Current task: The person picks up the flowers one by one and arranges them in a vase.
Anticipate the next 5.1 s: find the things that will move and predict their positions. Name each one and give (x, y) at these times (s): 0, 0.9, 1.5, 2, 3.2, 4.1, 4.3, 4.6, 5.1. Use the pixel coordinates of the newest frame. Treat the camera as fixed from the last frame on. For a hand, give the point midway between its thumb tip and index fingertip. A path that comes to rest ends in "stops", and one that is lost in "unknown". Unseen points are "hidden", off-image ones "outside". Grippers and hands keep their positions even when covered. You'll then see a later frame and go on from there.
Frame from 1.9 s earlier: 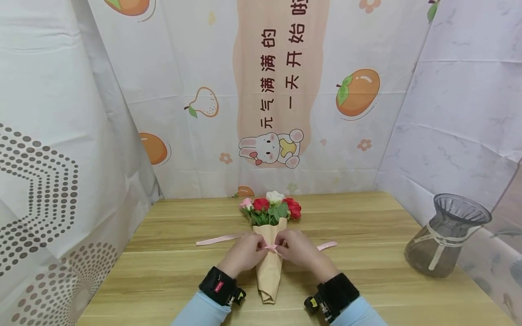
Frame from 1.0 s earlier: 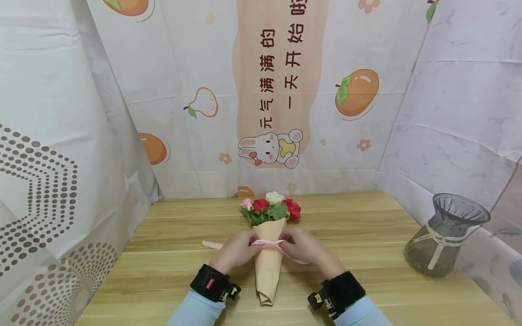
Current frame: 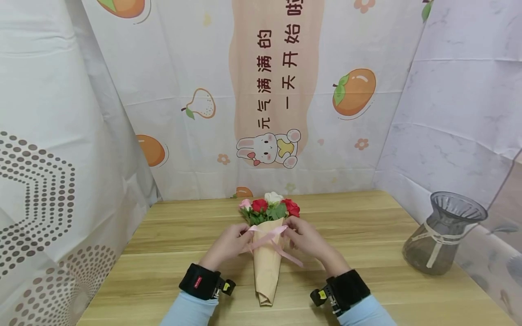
pink ribbon: (268, 238) (265, 238) (287, 245) (288, 250) (289, 255) stops
left hand: (256, 238) (235, 220) (211, 215) (194, 211) (176, 225) (168, 220) (170, 217) (178, 213) (192, 211)
right hand: (288, 232) (301, 222) (315, 214) (329, 210) (369, 217) (377, 209) (374, 205) (366, 201) (348, 201)

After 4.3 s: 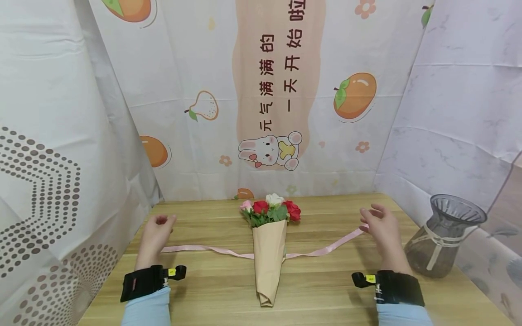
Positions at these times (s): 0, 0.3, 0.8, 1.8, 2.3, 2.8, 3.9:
left hand: (172, 217) (180, 213) (195, 211) (231, 220) (245, 231) (257, 240) (261, 235)
right hand: (374, 207) (366, 203) (348, 203) (316, 215) (302, 225) (292, 237) (285, 243)

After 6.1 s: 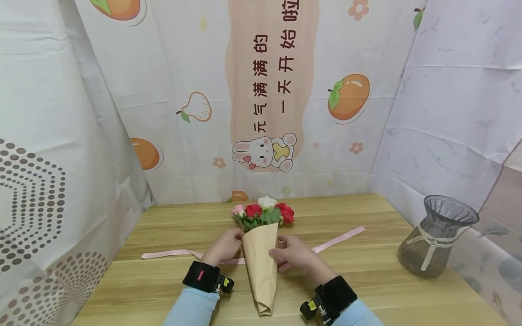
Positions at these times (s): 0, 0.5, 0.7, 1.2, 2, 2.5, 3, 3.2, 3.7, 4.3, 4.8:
tan and green wrapping paper: (261, 266) (262, 267) (262, 267) (255, 265) (249, 264) (248, 264) (249, 264) (251, 263) (261, 265) (271, 273) (274, 275)
left hand: (248, 242) (248, 235) (249, 232) (247, 227) (223, 238) (211, 244) (209, 240) (211, 236) (229, 235) (252, 244) (262, 247)
right hand: (278, 247) (278, 246) (277, 246) (277, 246) (277, 246) (278, 246) (291, 234) (298, 225) (295, 218) (276, 235) (273, 244)

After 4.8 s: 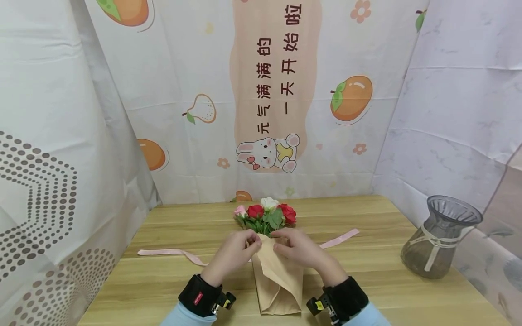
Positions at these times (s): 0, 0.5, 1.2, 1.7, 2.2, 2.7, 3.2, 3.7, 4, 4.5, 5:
tan and green wrapping paper: (277, 273) (277, 272) (279, 271) (286, 272) (292, 274) stops
left hand: (265, 246) (266, 246) (265, 246) (264, 247) (263, 247) (258, 245) (249, 234) (260, 228) (265, 229) (269, 230) (270, 235)
right hand: (276, 243) (281, 243) (310, 236) (331, 243) (339, 264) (339, 273) (349, 257) (338, 224) (329, 218) (321, 220) (312, 231)

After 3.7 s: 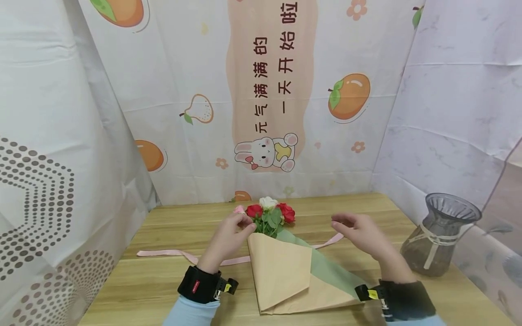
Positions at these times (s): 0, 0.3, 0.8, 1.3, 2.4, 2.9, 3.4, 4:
tan and green wrapping paper: (293, 275) (293, 275) (292, 274) (292, 274) (287, 274) (287, 275) (285, 276) (279, 276)
left hand: (258, 228) (264, 228) (268, 230) (269, 234) (267, 237) (268, 233) (259, 233) (234, 235)
right hand: (337, 223) (328, 217) (319, 219) (310, 230) (305, 234) (301, 234) (300, 235) (293, 239)

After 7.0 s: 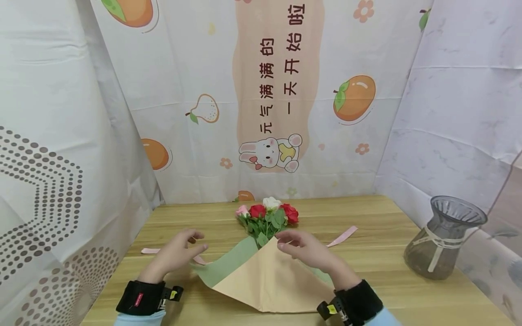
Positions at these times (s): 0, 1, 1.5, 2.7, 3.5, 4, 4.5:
left hand: (209, 244) (237, 238) (249, 254) (251, 272) (252, 272) (248, 276) (245, 276)
right hand: (282, 244) (305, 234) (301, 244) (303, 268) (301, 260) (303, 260) (303, 263)

